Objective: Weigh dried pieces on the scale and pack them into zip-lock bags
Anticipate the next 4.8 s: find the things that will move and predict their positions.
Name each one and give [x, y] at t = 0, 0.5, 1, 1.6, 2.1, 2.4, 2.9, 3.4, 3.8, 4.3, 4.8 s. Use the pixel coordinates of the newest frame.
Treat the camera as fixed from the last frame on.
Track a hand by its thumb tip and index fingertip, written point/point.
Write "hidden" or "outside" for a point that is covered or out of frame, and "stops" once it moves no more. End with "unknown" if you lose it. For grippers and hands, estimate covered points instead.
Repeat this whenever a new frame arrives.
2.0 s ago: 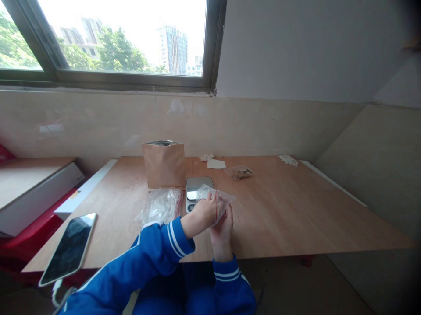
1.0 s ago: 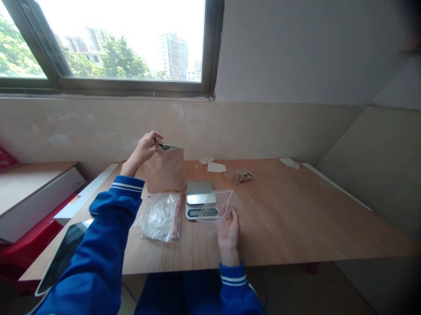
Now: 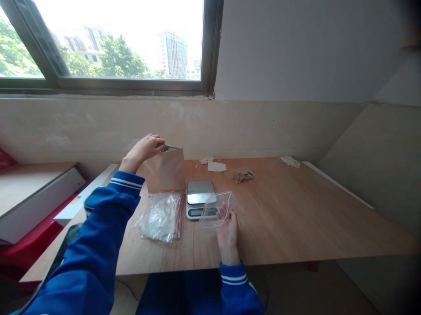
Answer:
clear zip-lock bag: [218, 211] [217, 212] [219, 214] [225, 216] [225, 206] [224, 202] [215, 201] [198, 196] [195, 205] [203, 200] [194, 194]
left hand: [163, 146]/[163, 153] [164, 156]/[165, 158] [167, 155]/[166, 159] [180, 167]/[188, 166] [217, 226]/[220, 212] [206, 200]/[212, 199] [202, 194]/[204, 196] [178, 181]/[182, 183] [182, 188]/[184, 192] [184, 200]/[186, 201] [191, 204]/[188, 201]
right hand: [230, 209]/[227, 206] [229, 209]/[226, 206] [229, 210]/[227, 207] [228, 210]/[227, 206] [227, 211]/[221, 208] [222, 210]/[220, 209] [216, 211]/[214, 207] [209, 208]/[207, 209] [215, 203]/[208, 199] [223, 203]/[221, 196] [215, 204]/[211, 195]

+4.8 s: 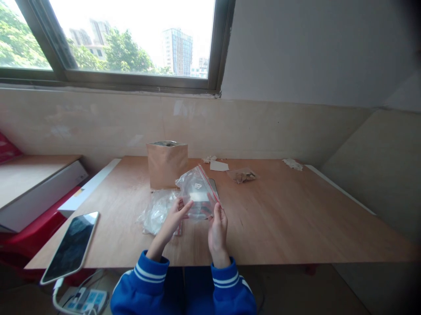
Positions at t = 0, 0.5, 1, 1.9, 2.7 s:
clear zip-lock bag: [197, 192] [167, 193] [166, 208] [164, 211] [164, 211]
clear zip-lock bag: [243, 176] [243, 176] [243, 176] [238, 176] [209, 218]
bunch of dried brown pieces: [245, 177] [245, 177] [245, 177] [241, 177] [209, 232]
left hand: [194, 201]/[191, 198] [157, 193]/[160, 191] [168, 206]/[171, 198] [170, 213]/[174, 206] [201, 212]/[198, 216]
right hand: [218, 203]/[213, 194] [215, 204]/[210, 195] [231, 194]/[231, 187] [242, 182]/[240, 183] [229, 207]/[234, 201]

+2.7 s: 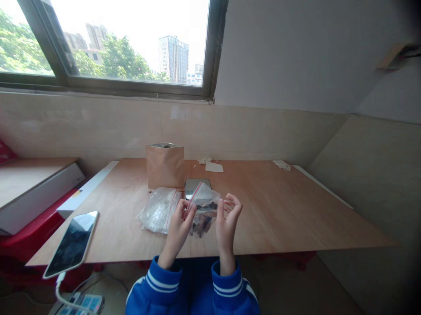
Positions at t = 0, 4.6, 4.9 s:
bunch of dried brown pieces: [203, 219] [204, 199] [204, 199]
left hand: [197, 206]/[194, 210] [209, 196]/[206, 202] [208, 195]/[205, 197]
right hand: [221, 200]/[226, 196] [211, 204]/[201, 197] [209, 204]/[202, 196]

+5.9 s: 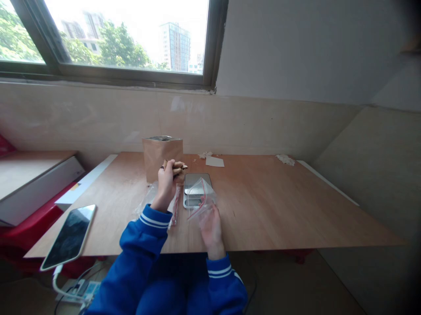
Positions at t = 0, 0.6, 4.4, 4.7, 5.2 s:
clear zip-lock bag: [201, 199] [203, 201] [197, 208] [188, 198] [161, 193]
bunch of dried brown pieces: [175, 169] [159, 130] hidden hidden hidden
left hand: [176, 159]/[178, 163] [165, 127]/[162, 128] [194, 202]/[188, 206] [182, 199]/[177, 199] [151, 194]/[150, 192]

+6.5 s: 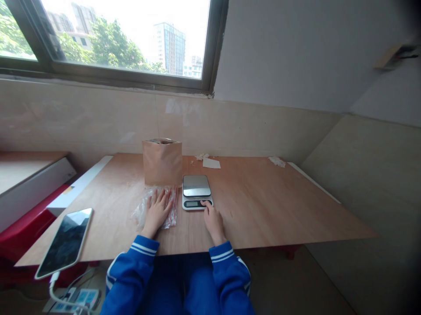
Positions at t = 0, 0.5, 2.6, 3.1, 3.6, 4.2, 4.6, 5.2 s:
right hand: [206, 209]/[200, 203] [211, 207]/[204, 204] [214, 206]/[208, 201] stops

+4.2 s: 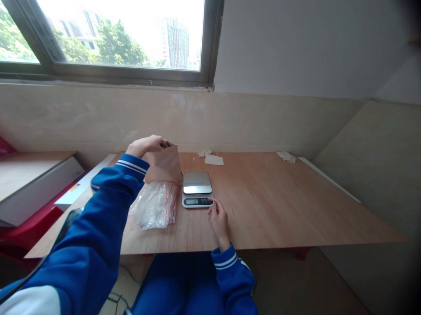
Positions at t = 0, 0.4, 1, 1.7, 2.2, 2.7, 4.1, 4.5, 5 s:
bunch of dried brown pieces: hidden hidden [174, 127] [194, 181] [195, 183] stops
left hand: [162, 152]/[168, 152] [163, 148]/[165, 149] [172, 132]/[174, 130] [194, 183]/[197, 181] [196, 173]/[200, 172] [199, 177]/[200, 178] [195, 156]/[198, 152] [163, 138]/[164, 141] unknown

